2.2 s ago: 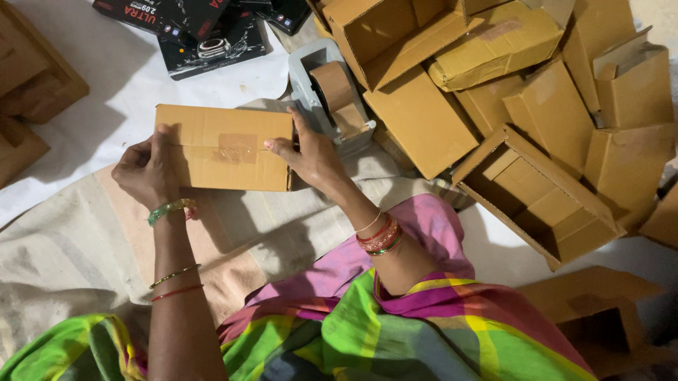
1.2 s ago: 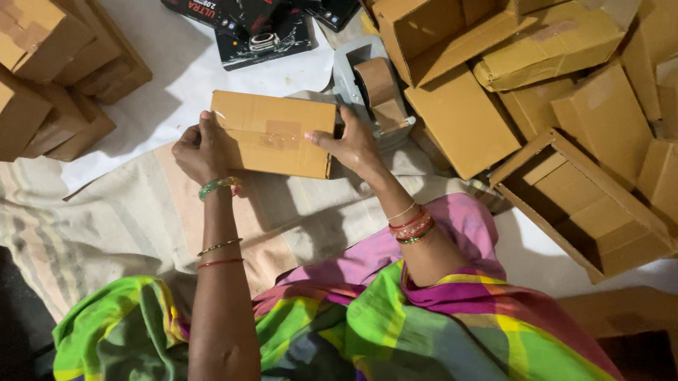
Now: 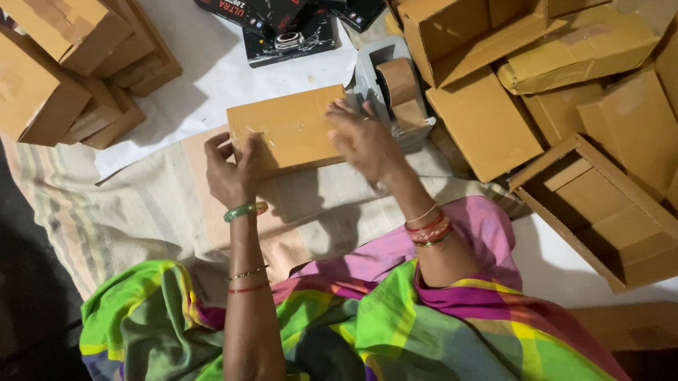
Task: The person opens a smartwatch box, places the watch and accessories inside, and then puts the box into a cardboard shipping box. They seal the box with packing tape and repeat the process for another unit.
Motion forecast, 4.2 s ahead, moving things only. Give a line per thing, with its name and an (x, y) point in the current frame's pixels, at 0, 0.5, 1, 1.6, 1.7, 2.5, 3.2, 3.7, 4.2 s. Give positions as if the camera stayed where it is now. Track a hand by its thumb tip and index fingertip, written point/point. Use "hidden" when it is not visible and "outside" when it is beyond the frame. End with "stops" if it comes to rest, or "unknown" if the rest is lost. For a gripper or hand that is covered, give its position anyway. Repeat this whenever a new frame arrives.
taped brown cardboard shipping box: (288, 130) (289, 129) (289, 130) (291, 130) (291, 130) (296, 138) (310, 162) (312, 161) (298, 163)
left hand: (256, 138)/(231, 143) (281, 129)/(233, 138) (254, 125)/(238, 135) (230, 124)/(228, 133) (228, 125)/(231, 138) (228, 134)/(217, 126) (312, 166)/(241, 135) (277, 173)/(254, 141) (261, 181)/(246, 158)
right hand: (339, 134)/(325, 119) (294, 156)/(303, 114) (327, 136)/(342, 99) (340, 121)/(342, 116) (340, 121)/(341, 109) (363, 139)/(360, 114) (315, 161)/(333, 97) (353, 148)/(363, 108) (345, 143)/(346, 100)

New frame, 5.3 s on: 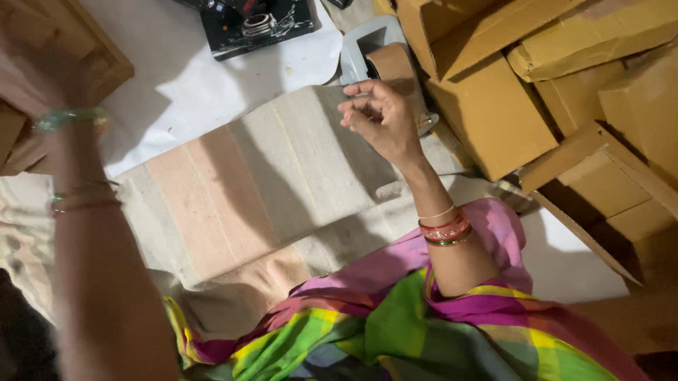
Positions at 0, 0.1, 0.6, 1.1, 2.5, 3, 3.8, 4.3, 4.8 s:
black smartwatch box lid: (243, 4) (243, 4) (243, 4) outside (270, 159) (278, 157) (285, 159) (298, 150) (271, 176)
white box tray with smartwatch and orange strap: hidden hidden hidden hidden hidden hidden (282, 147) (258, 165) (253, 171)
left hand: (66, 41)/(21, 13) (124, 50)/(79, 24) (253, 59)/(237, 49) outside (285, 158)/(265, 131) (282, 156)/(268, 134) (272, 159)/(266, 139) (241, 184)/(230, 166) (227, 188)/(222, 172)
right hand: (349, 112)/(350, 91) (362, 96)/(363, 85) (376, 95)/(376, 90) (359, 103)/(357, 95) (305, 175)/(292, 123) (305, 179)/(290, 125) (314, 162)/(302, 117) (314, 151)/(306, 105) (302, 136)/(301, 121)

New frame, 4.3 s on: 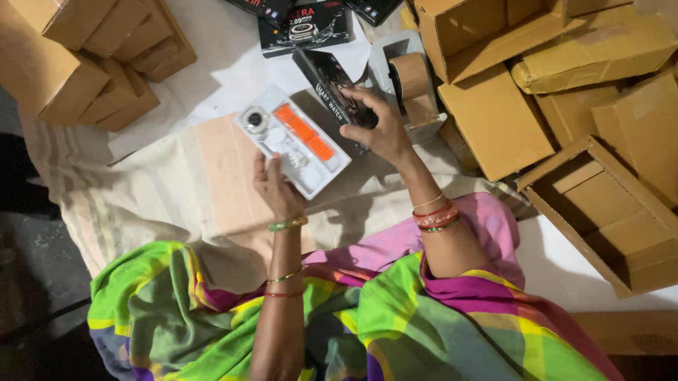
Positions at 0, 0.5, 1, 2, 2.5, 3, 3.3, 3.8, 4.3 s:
black smartwatch box lid: (335, 95) (311, 112) (311, 112) (311, 112) (311, 112) (311, 112) (311, 112) (337, 101) (290, 123)
white box tray with smartwatch and orange strap: (293, 142) (288, 147) (289, 146) (316, 127) (296, 125) (304, 128) (288, 136) (274, 135) (283, 148)
left hand: (276, 155)/(270, 139) (264, 158)/(262, 144) (269, 157)/(265, 141) (274, 166)/(270, 150) (273, 159)/(271, 140) (284, 157)/(286, 143) (274, 157)/(277, 148) (265, 158)/(264, 147) (275, 149)/(286, 152)
right hand: (344, 131)/(343, 91) (336, 117)/(336, 106) (339, 115)/(339, 105) (341, 138)/(339, 131) (330, 141)/(334, 122) (321, 142)/(325, 127) (335, 124)/(339, 111) (339, 150)/(344, 92) (304, 166)/(314, 115)

